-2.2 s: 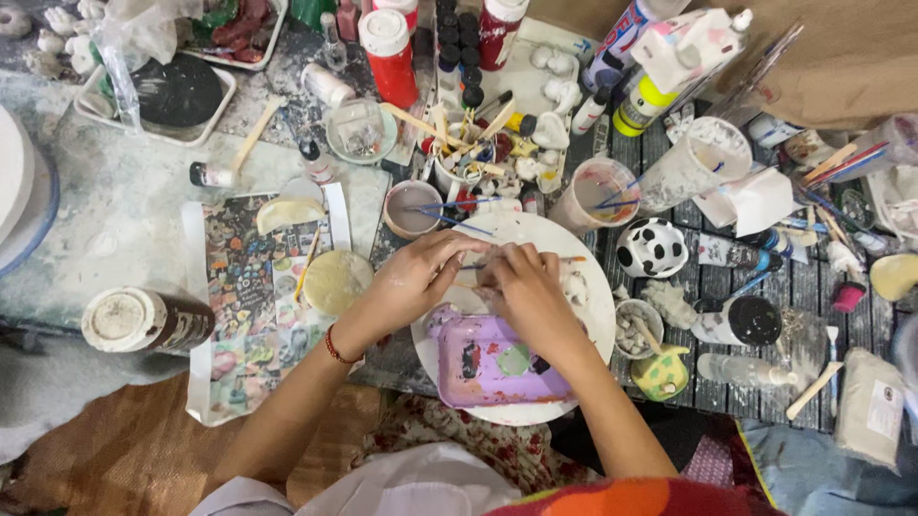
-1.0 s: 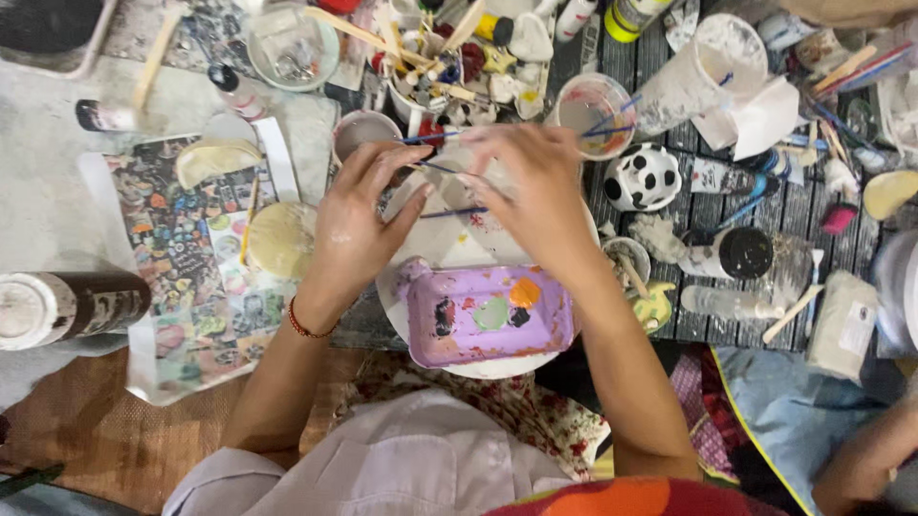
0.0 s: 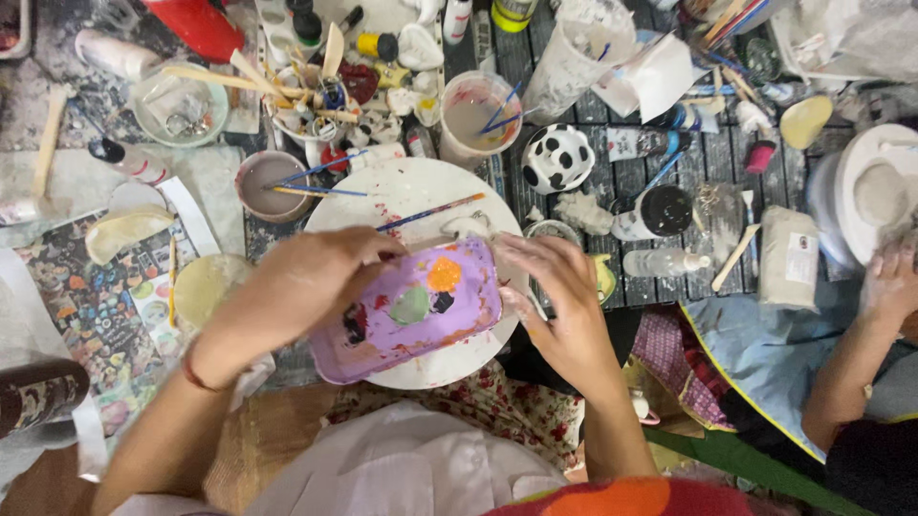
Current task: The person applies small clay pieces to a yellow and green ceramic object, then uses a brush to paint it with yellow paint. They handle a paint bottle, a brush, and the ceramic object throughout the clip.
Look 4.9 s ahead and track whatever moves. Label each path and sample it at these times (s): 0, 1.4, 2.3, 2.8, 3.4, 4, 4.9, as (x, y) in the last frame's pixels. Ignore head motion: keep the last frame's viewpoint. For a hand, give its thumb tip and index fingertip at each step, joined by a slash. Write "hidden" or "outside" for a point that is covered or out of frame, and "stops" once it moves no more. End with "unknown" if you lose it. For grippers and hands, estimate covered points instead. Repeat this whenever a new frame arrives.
purple paint palette tray: (409, 308) hidden (587, 95) stops
yellow and green ceramic piece: (600, 275) (600, 275) (600, 275) (600, 275) (600, 275) (600, 275) (586, 291)
small white painted clay piece: hidden hidden hidden (612, 298) (582, 282) (597, 336) (571, 325)
right hand: (506, 296)/(506, 250) (610, 159)/(624, 153) (592, 317)/(631, 286) (604, 305)/(624, 294) (577, 294)/(594, 276) (587, 352)/(602, 332) (569, 317)/(629, 273)

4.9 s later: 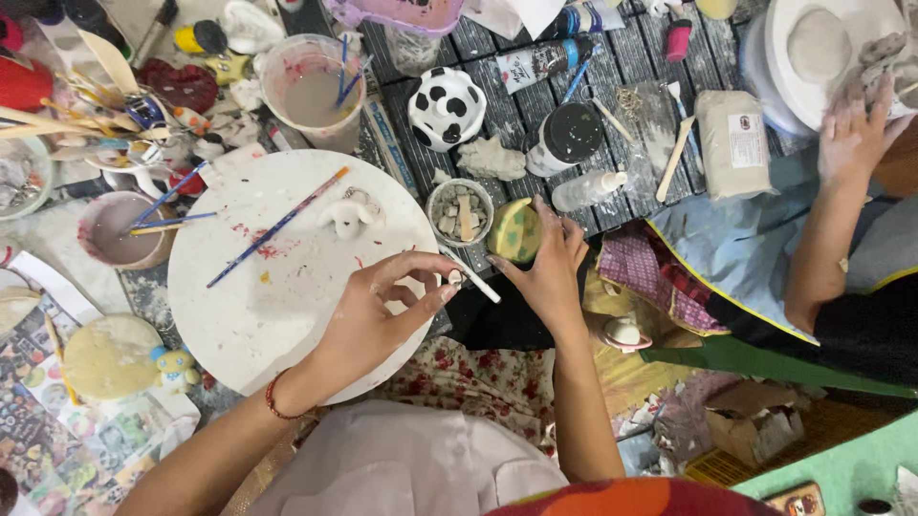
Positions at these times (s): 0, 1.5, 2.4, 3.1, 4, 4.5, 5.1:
yellow and green ceramic piece: (516, 231) (314, 355) (391, 332) (406, 322) (415, 287) stops
small white painted clay piece: (455, 277) (163, 391) (264, 344) (338, 377) (365, 360) (342, 348) (342, 340)
left hand: (447, 296)/(457, 271) (155, 409)/(180, 360) (236, 373)/(298, 322) (273, 342)/(355, 283) (314, 275)/(379, 248) (318, 267)/(373, 257) (314, 269)/(366, 260)
right hand: (494, 264)/(539, 199) (231, 432)/(234, 360) (333, 359)/(314, 315) (353, 386)/(334, 363) (376, 371)/(379, 357) (360, 362)/(353, 345) (356, 352)/(361, 336)

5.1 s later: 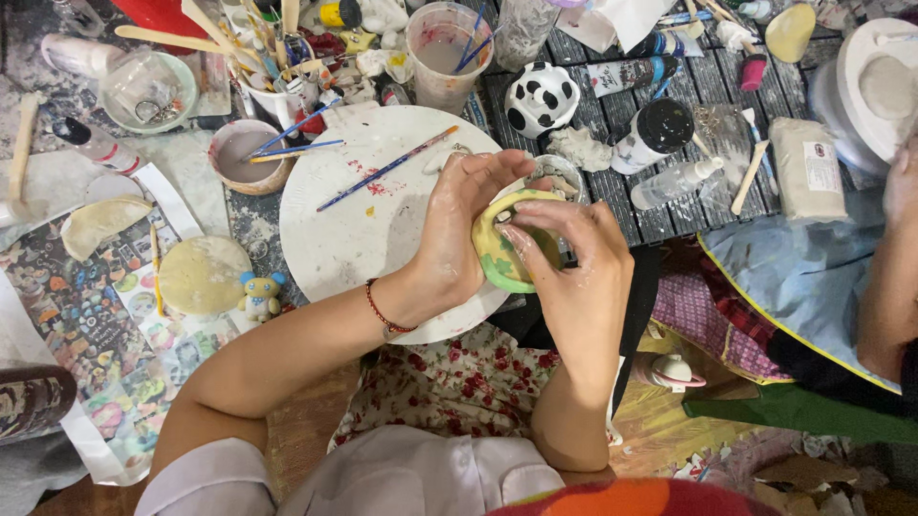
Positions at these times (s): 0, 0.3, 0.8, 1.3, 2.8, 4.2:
yellow and green ceramic piece: (516, 241) (516, 239) (512, 236) (508, 230) (533, 254) (527, 258)
small white painted clay piece: (503, 216) (500, 216) (499, 213) (498, 209) (527, 228) (534, 236)
left hand: (475, 156)/(519, 160) (475, 154)/(518, 159) (480, 156)/(511, 159) (472, 149)/(505, 150) (525, 229)/(561, 176) (511, 236)/(550, 183)
right hand: (511, 234)/(527, 210) (508, 235)/(526, 205) (504, 232)/(521, 205) (506, 230)/(515, 206) (532, 252)/(551, 225) (546, 257)/(559, 231)

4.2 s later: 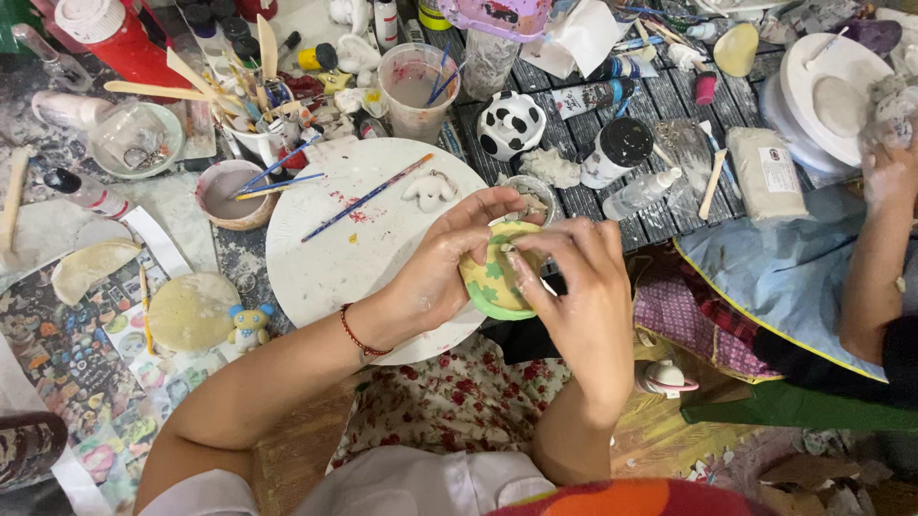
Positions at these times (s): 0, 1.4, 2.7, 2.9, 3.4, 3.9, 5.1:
yellow and green ceramic piece: (503, 269) (505, 267) (505, 270) (502, 264) (494, 260) (493, 257) (487, 250)
small white painted clay piece: (506, 248) (505, 243) (510, 245) (504, 239) (503, 242) (486, 231) (480, 228)
left hand: (487, 249)/(519, 198) (489, 241)/(517, 198) (506, 254)/(522, 206) (500, 248)/(516, 203) (489, 223)/(509, 193) (478, 225)/(506, 193) (476, 204)/(492, 179)
right hand: (519, 266)/(528, 241) (519, 262)/(528, 237) (551, 237)/(583, 234) (543, 242)/(571, 220) (513, 259)/(516, 230) (499, 251)/(505, 229) (499, 242)/(492, 218)

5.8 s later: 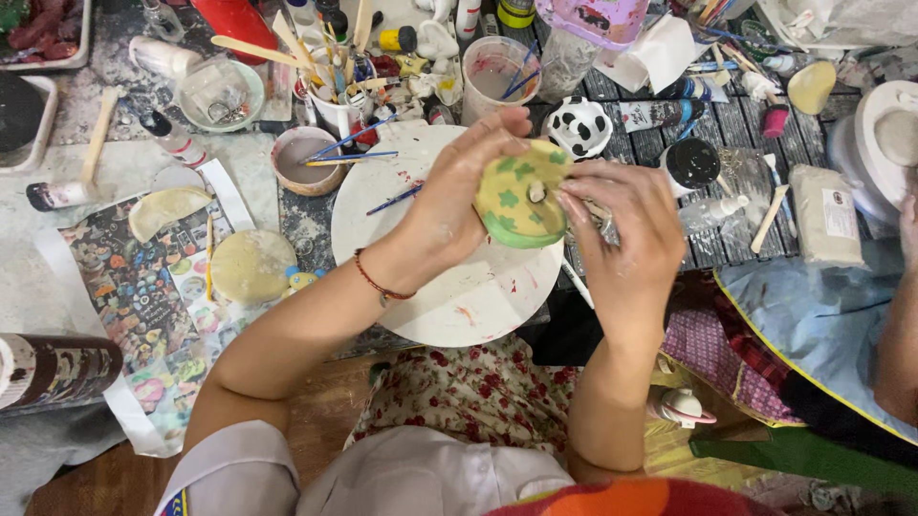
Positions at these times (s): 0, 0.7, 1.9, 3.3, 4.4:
yellow and green ceramic piece: (524, 193) (499, 171) (545, 203) (559, 210) (414, 267)
small white painted clay piece: (536, 192) (533, 170) hidden hidden hidden
left hand: (513, 146)/(525, 121) (490, 116)/(497, 84) (541, 159)/(567, 136) (571, 167)/(583, 171) (425, 240)/(424, 231)
right hand: (553, 198)/(569, 184) (550, 188)/(554, 165) (507, 251)/(597, 143) (573, 249)/(606, 195) (458, 173)/(458, 160)

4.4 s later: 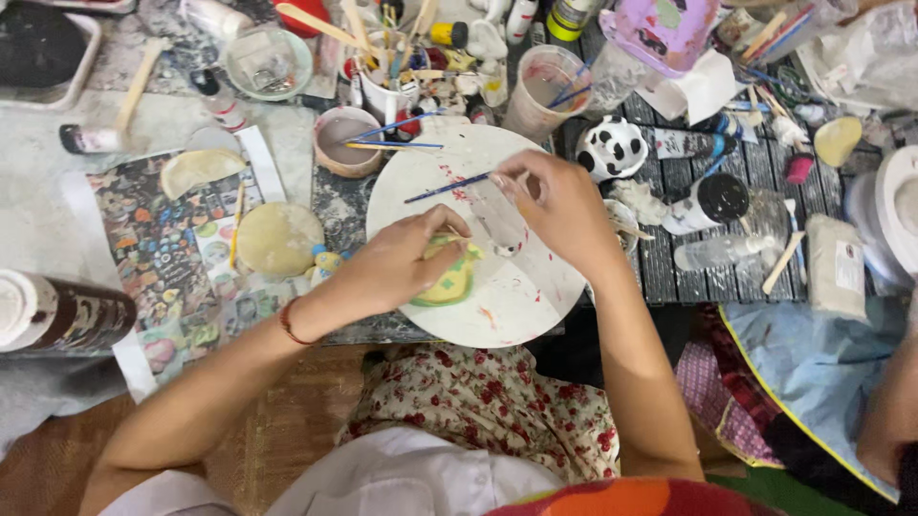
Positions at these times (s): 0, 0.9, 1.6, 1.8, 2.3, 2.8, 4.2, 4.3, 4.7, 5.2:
yellow and green ceramic piece: (445, 272) (470, 289) (587, 254) (587, 261) (603, 268) (629, 221) (598, 196) (593, 193) (606, 200) (614, 225)
left hand: (461, 247)/(458, 237) (448, 243)/(452, 216) (485, 251)/(508, 210) (546, 298)/(544, 195) (594, 206)/(622, 191) (626, 165)/(585, 219) (596, 140)/(612, 170) (592, 135)/(609, 165) (592, 145)/(616, 175) (591, 174)/(617, 199)
right hand: (503, 184)/(504, 171) (500, 273)/(491, 240) (586, 242)/(580, 222) (573, 251)/(559, 229) (614, 253)/(596, 229) (674, 203)/(688, 183) (546, 264)/(562, 241) (527, 268)/(543, 241) (547, 262)/(565, 236) (663, 276)/(672, 262)

